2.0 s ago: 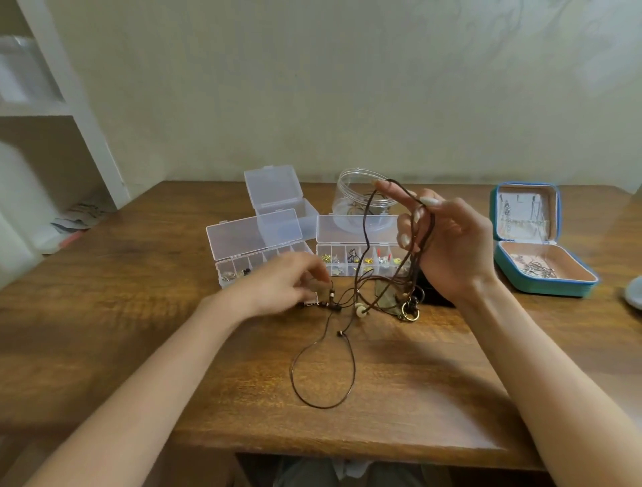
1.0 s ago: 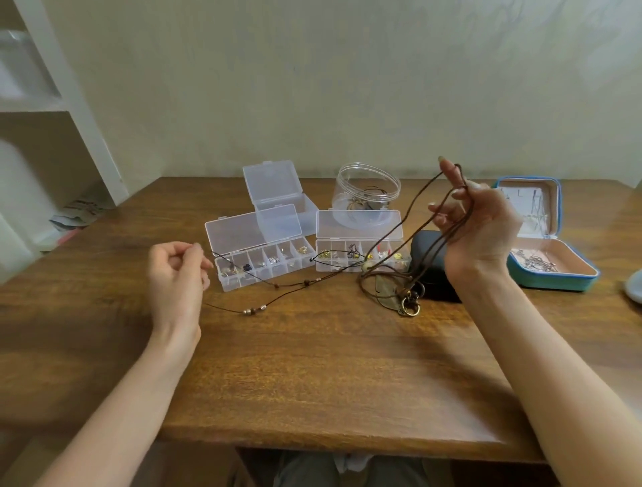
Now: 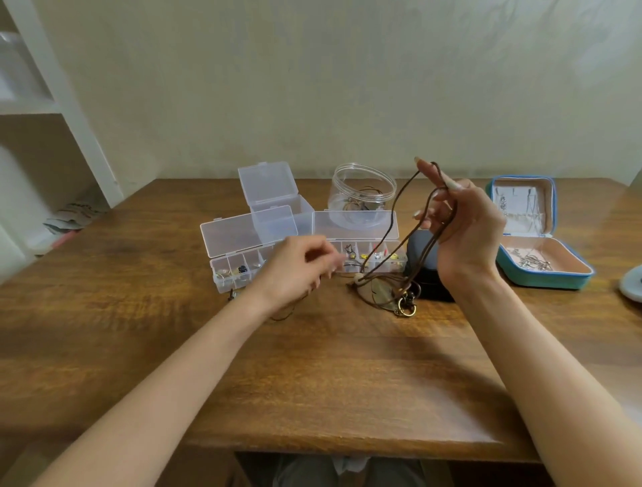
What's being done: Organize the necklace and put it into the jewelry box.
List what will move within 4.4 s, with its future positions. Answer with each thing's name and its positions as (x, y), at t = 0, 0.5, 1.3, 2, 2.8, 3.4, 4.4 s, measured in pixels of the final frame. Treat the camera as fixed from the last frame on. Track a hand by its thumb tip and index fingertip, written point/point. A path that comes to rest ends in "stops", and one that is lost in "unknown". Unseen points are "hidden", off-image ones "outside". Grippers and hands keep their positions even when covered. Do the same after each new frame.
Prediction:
brown cord necklace with leaf pendant: (403, 261) (401, 264) (407, 221) (394, 161) (362, 176) (344, 216) (370, 148)
thin dark beaded cord necklace: (286, 309) (273, 302) (307, 314) stops
left hand: (346, 256)/(343, 265) (292, 236)/(291, 251) (352, 162)/(380, 172) (375, 219)/(399, 212) (329, 196)/(358, 217) (341, 155)/(353, 167) (369, 129)/(370, 136)
right hand: (447, 188)/(435, 185) (430, 191)/(427, 206) (386, 51)/(409, 91) outside outside (395, 187)/(390, 196) (385, 162)/(378, 161)

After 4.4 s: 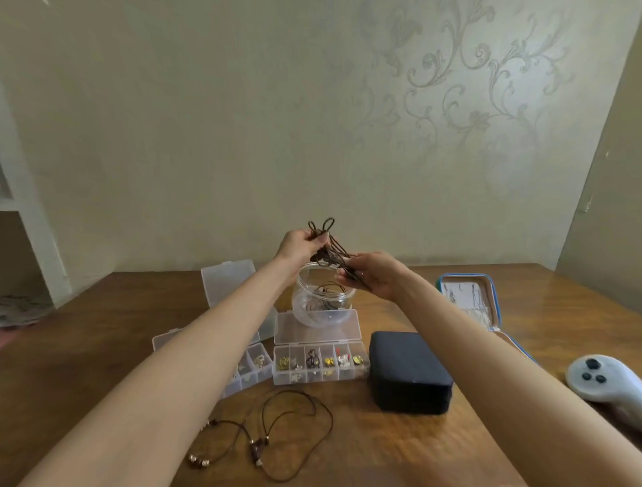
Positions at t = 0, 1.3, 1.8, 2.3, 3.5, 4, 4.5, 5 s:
brown cord necklace with leaf pendant: (329, 251) (326, 296) stops
thin dark beaded cord necklace: (263, 440) (258, 440) (278, 450) (421, 441) (356, 294) (370, 313) (444, 326) (452, 297)
black zippered jewelry case: (408, 372) (408, 372) (408, 372) (408, 372) (408, 372) (408, 372) (415, 374) (420, 378)
left hand: (327, 237)/(328, 241) (247, 406)/(235, 395) (250, 400)/(244, 408) (357, 382)/(358, 391) (318, 312)/(323, 324) (392, 253)/(392, 275) (423, 388)/(403, 330) (415, 332)/(407, 321)
right hand: (343, 265)/(336, 265) (286, 396)/(278, 388) (315, 301)/(313, 313) (435, 185)/(442, 203) (466, 92)/(480, 117) (392, 274)/(402, 283) (442, 278)/(456, 299) (464, 235)/(464, 258)

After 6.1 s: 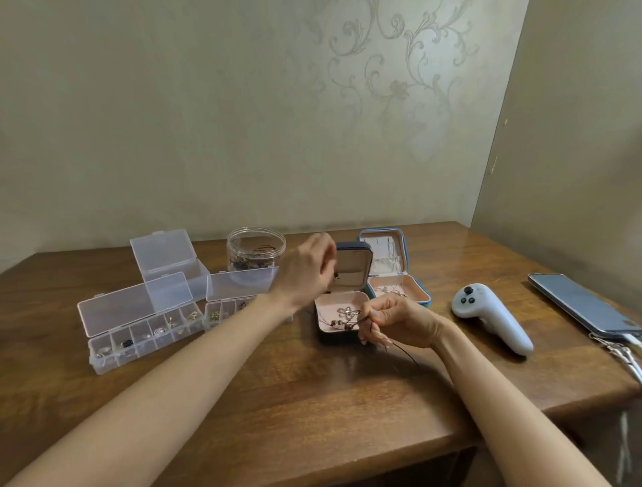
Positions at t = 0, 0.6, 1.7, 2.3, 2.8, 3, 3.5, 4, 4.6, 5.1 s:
thin dark beaded cord necklace: (349, 323) (354, 292) (332, 309) (337, 318) (342, 302) (348, 306) (334, 319) (328, 325) (343, 330) (341, 331)
black zippered jewelry case: (343, 296) (346, 303) (344, 303) (346, 304) (343, 298) (343, 298) (343, 298) (335, 303) (343, 308) (343, 309)
left hand: (326, 260)/(330, 256) (356, 326)/(351, 310) (349, 322)/(298, 283) (328, 325)/(306, 300) (343, 318)/(353, 318) (347, 326)/(351, 321) (338, 343)/(343, 337) (343, 257)/(329, 239) (340, 257)/(341, 248) (339, 257)/(341, 248)
right hand: (357, 311)/(365, 328) (370, 257)/(376, 272) (340, 289)/(347, 301) (367, 310)/(351, 303) (367, 294)/(361, 289) (366, 276)/(361, 267) (342, 258)/(345, 254) (350, 257)/(348, 254) (350, 253)/(355, 255) (354, 259)/(356, 264)

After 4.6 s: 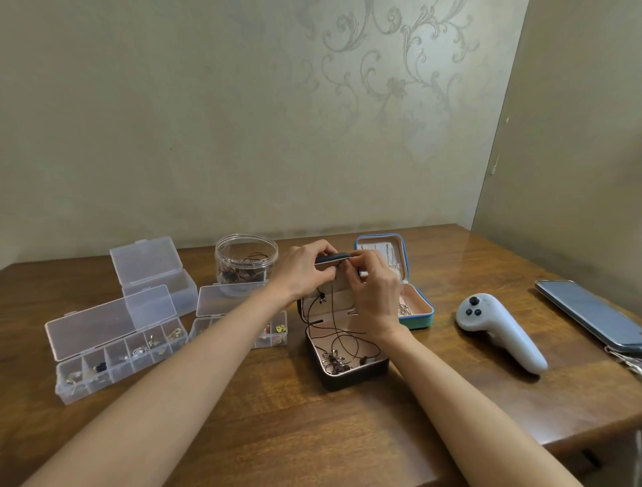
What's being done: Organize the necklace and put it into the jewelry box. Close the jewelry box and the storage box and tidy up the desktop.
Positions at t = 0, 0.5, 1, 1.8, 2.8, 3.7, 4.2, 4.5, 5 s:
black zippered jewelry case: (339, 326) (339, 327) (341, 329) (341, 334) (356, 369) (370, 353) (349, 307) (358, 326) (335, 316)
left hand: (336, 267)/(337, 257) (335, 267)/(337, 256) (341, 279)/(343, 260) (343, 282)/(338, 262) (352, 401)/(362, 301) (368, 375)/(371, 287) (360, 319)/(339, 255) (351, 346)/(352, 271) (354, 342)/(335, 332)
right hand: (347, 262)/(351, 264) (350, 268)/(353, 274) (351, 294)/(357, 295) (327, 371)/(331, 367) (369, 299)/(352, 307) (394, 295)/(378, 301) (379, 293)/(367, 308) (356, 295)/(357, 289) (352, 293)/(366, 289)

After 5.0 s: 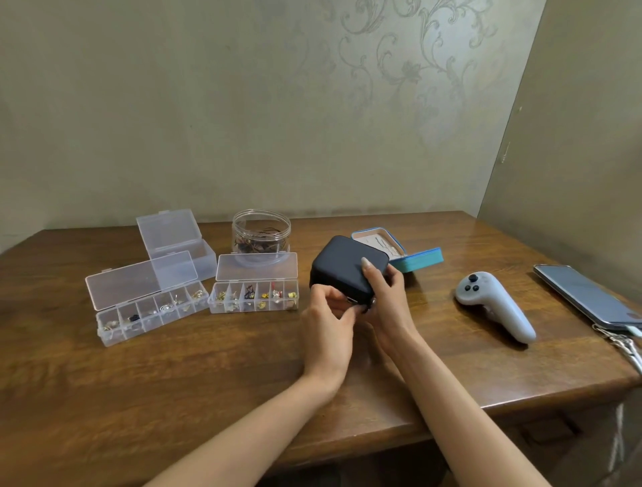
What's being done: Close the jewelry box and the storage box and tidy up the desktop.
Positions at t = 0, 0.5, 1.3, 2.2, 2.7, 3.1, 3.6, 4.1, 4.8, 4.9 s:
black zippered jewelry case: (348, 269) (343, 273) (332, 284) (307, 267) stops
teal zippered jewelry case: (397, 253) (397, 253) (397, 253) (394, 266) (388, 277) (378, 291) (369, 279) (362, 267) (364, 258) (359, 261)
left hand: (360, 306)/(344, 296) (341, 302)/(342, 301) (307, 246)/(317, 242) (387, 275)/(378, 292) (357, 270)/(366, 273) (362, 258)/(377, 273) (358, 256)/(369, 265) (349, 244)/(354, 254) (347, 238)/(350, 249) (343, 241)/(351, 251)
right hand: (360, 264)/(373, 263) (359, 264)/(375, 261) (343, 272)/(343, 269) (399, 317)/(390, 298) (429, 230)/(393, 242) (422, 244)/(383, 247) (400, 266)/(387, 265) (405, 266)/(409, 275) (339, 282)/(348, 285) (375, 249)/(378, 262)

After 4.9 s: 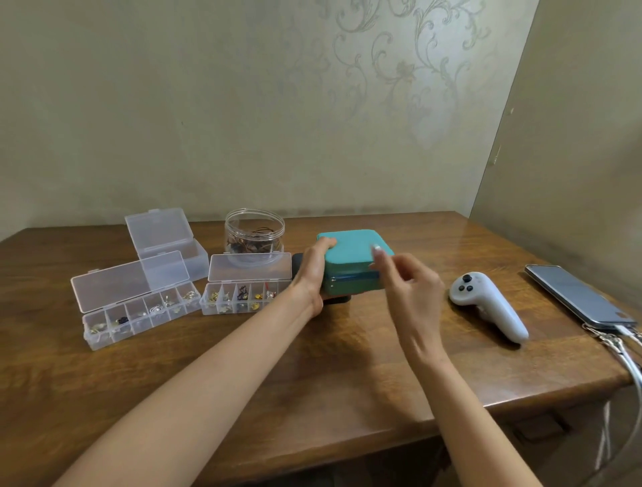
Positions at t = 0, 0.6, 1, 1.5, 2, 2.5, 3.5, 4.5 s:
black zippered jewelry case: (299, 266) (299, 266) (299, 266) (299, 266) (308, 271) (326, 271) stops
teal zippered jewelry case: (355, 261) (370, 267) (367, 272) (393, 276) stops
clear divided box with silver jewelry: (135, 299) (135, 299) (135, 299) (135, 299) (135, 299) (135, 299) (133, 315) (152, 308)
clear divided box with colorful jewelry: (248, 283) (248, 283) (248, 283) (248, 283) (247, 284) (237, 290) (244, 289) (244, 289)
small clear lidded box: (167, 243) (167, 243) (167, 243) (167, 243) (167, 243) (167, 243) (167, 243) (169, 258)
left hand: (338, 241)/(346, 251) (350, 288)/(335, 278) (314, 268)/(315, 270) (277, 250)/(261, 235) (253, 305)/(248, 255) (237, 296)/(252, 267) (124, 335)/(129, 289) (155, 267)/(164, 244)
right hand: (371, 249)/(374, 263) (380, 251)/(384, 250) (379, 257)/(374, 259) (402, 262)/(406, 262) (310, 291)/(298, 261) (261, 308)/(250, 277) (165, 318)/(141, 290) (203, 274)/(187, 239)

